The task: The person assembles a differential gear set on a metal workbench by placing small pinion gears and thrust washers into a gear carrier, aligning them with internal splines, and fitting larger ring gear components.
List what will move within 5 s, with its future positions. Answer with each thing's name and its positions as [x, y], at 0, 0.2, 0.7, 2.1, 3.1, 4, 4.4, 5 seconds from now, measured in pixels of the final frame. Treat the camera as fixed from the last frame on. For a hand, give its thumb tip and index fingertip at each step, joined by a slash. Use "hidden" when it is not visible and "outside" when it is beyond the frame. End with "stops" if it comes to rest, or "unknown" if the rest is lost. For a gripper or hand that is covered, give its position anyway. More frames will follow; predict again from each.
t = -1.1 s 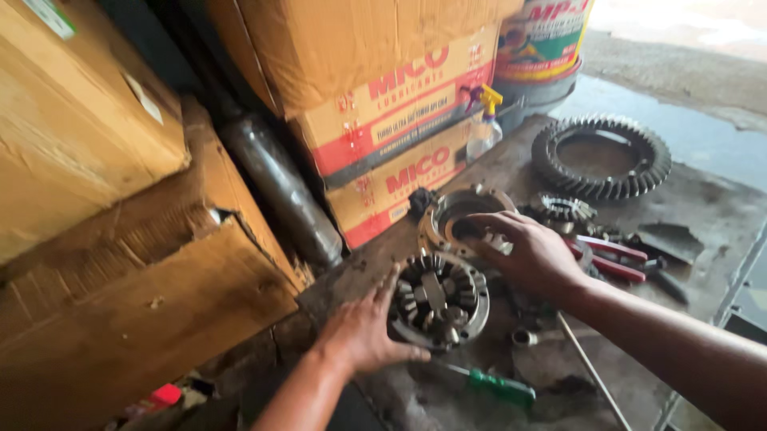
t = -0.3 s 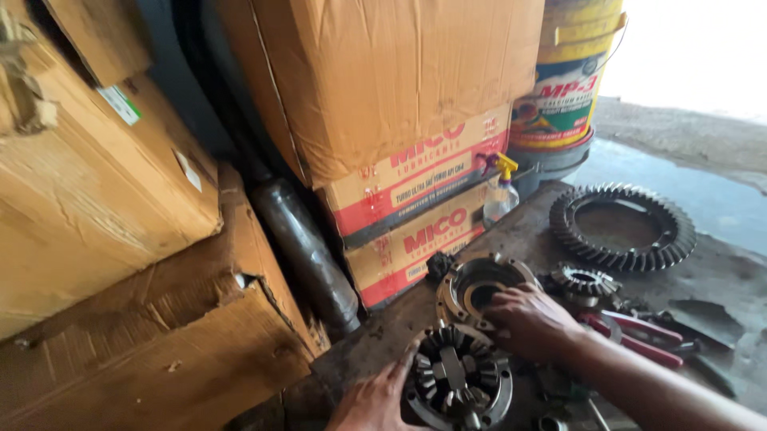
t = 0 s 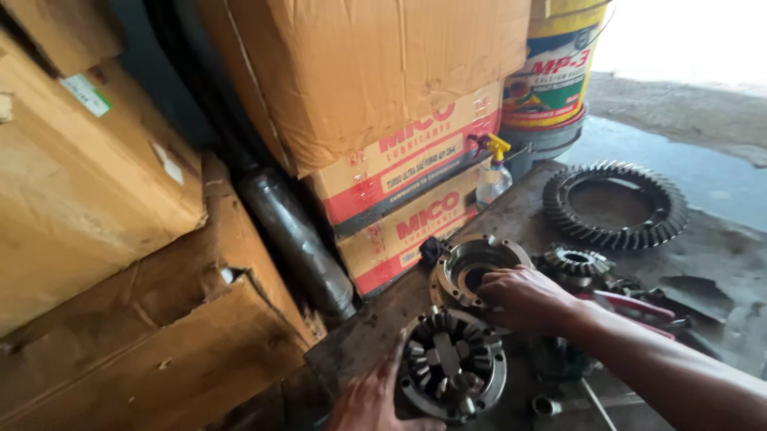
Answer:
hollow steel differential case half: [482, 279] [485, 280] [492, 293] [499, 283] [501, 265] [505, 387] outside [493, 412]
left hand: [434, 427]/[394, 332] [405, 396]/[398, 329] [403, 392]/[396, 333] [452, 286]/[429, 278] [478, 246]/[437, 233] [493, 423]/[461, 327] outside/[472, 358] outside/[473, 363]
right hand: [487, 318]/[491, 306] [489, 320]/[486, 301] [498, 336]/[496, 316] [507, 252]/[521, 219] [521, 239]/[535, 240] [546, 410]/[549, 397] outside/[548, 400] [466, 319]/[459, 319]

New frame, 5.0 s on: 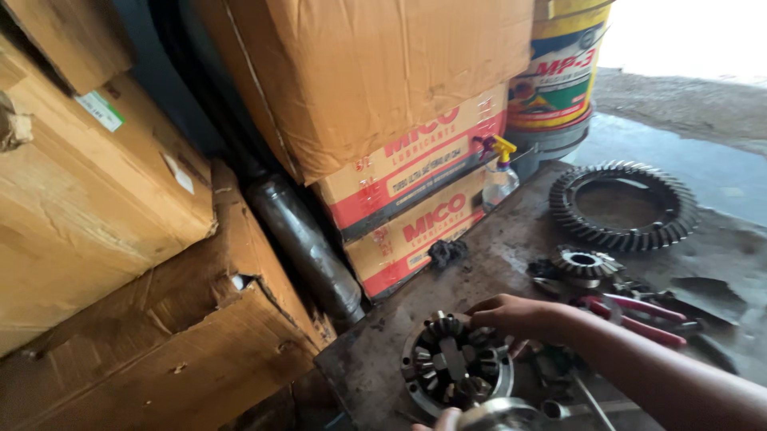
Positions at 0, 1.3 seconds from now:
hollow steel differential case half: [501, 419] outside
left hand: outside/[480, 368] outside/[462, 367]
right hand: [473, 323]/[466, 322] [518, 327]/[520, 336]

